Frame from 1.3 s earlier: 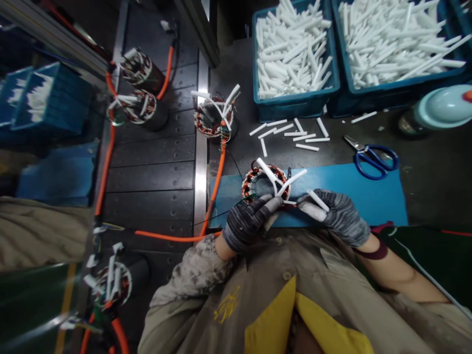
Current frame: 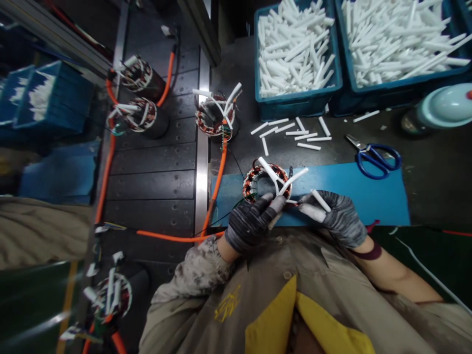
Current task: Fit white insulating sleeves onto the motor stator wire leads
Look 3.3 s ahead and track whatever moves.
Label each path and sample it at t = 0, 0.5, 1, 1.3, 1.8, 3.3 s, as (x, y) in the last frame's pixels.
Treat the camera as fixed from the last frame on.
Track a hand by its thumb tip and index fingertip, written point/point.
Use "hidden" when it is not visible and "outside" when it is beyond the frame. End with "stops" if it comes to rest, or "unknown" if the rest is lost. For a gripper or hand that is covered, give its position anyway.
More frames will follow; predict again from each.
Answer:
white insulating sleeve: (321, 201) (324, 208) (317, 211) (305, 224) (333, 198) (342, 173)
left hand: (278, 211)/(283, 199) (283, 206)/(287, 190) (287, 205)/(284, 193) (288, 205)/(284, 191) (286, 204)/(284, 190) (282, 209)/(286, 193)
right hand: (298, 205)/(299, 203) (310, 205)/(308, 211) (300, 209)/(297, 198) (301, 212)/(294, 212) (312, 204)/(310, 189) (318, 174)/(317, 170)

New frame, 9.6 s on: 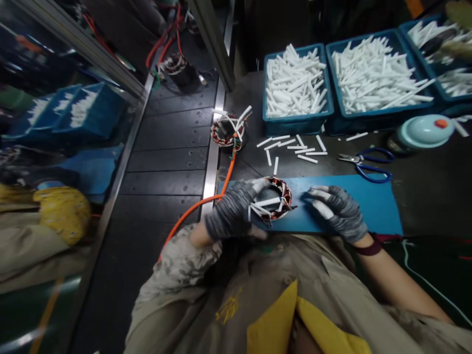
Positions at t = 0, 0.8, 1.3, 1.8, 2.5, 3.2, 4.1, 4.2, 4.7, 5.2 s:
white insulating sleeve: hidden hidden hidden hidden (309, 166) (304, 194) (309, 192) stops
white insulating sleeve: hidden hidden hidden hidden hidden hidden (334, 193) (336, 205) (326, 207) hidden
left hand: (270, 226)/(269, 184) (264, 202)/(268, 199) (281, 202)/(269, 196) (253, 224)/(257, 195) (268, 217)/(269, 202) (282, 216)/(285, 200) (286, 217)/(292, 206) (285, 217)/(291, 206) (286, 217)/(290, 206) (283, 221)/(288, 210)
right hand: (314, 201)/(307, 193) (272, 199)/(270, 198) (287, 197)/(284, 191) (284, 214)/(287, 205) (307, 168)/(306, 160) (304, 193)/(302, 194) (335, 191)/(333, 184) (331, 206)/(328, 202) (321, 215)/(313, 211) (304, 203)/(302, 218)

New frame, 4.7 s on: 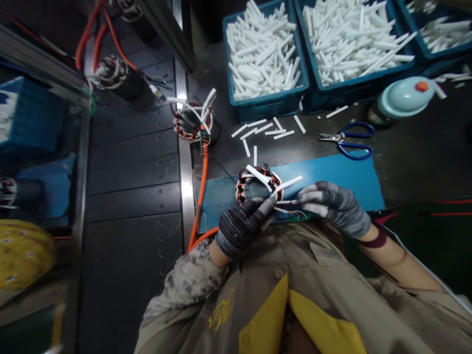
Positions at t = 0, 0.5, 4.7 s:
copper-wound stator with orange cable: (195, 122) (195, 122) (67, 162)
left hand: (270, 212)/(273, 199) (268, 216)/(272, 203) (88, 150)/(77, 150)
right hand: (305, 205)/(297, 201) (287, 195)/(287, 209) unknown

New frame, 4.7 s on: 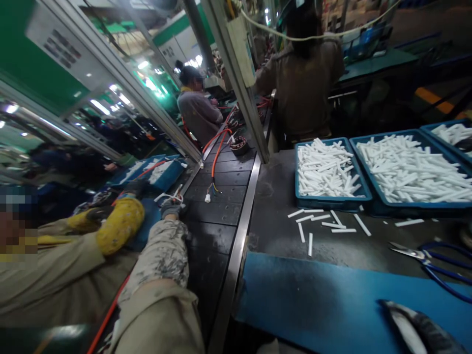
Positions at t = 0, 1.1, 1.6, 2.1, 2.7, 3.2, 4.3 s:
copper-wound stator with orange cable: (240, 147) hidden (238, 174) (258, 244) (314, 277) (328, 307) (330, 301)

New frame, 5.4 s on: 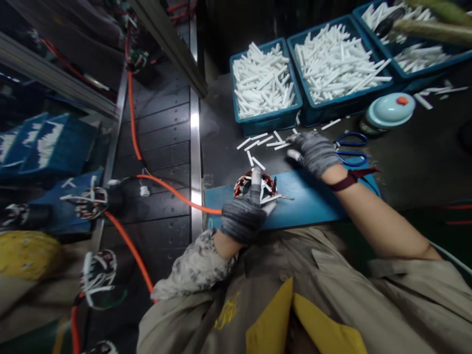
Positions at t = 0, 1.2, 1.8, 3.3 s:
white insulating sleeve: (284, 146) (290, 198) (276, 171) (277, 212)
left hand: (275, 201)/(257, 174) (264, 203)/(261, 181) (269, 208)/(268, 177) (257, 219)/(262, 208)
right hand: (286, 152)/(286, 142) (282, 203)/(283, 197) (267, 175)/(269, 175) (283, 184)/(283, 188)

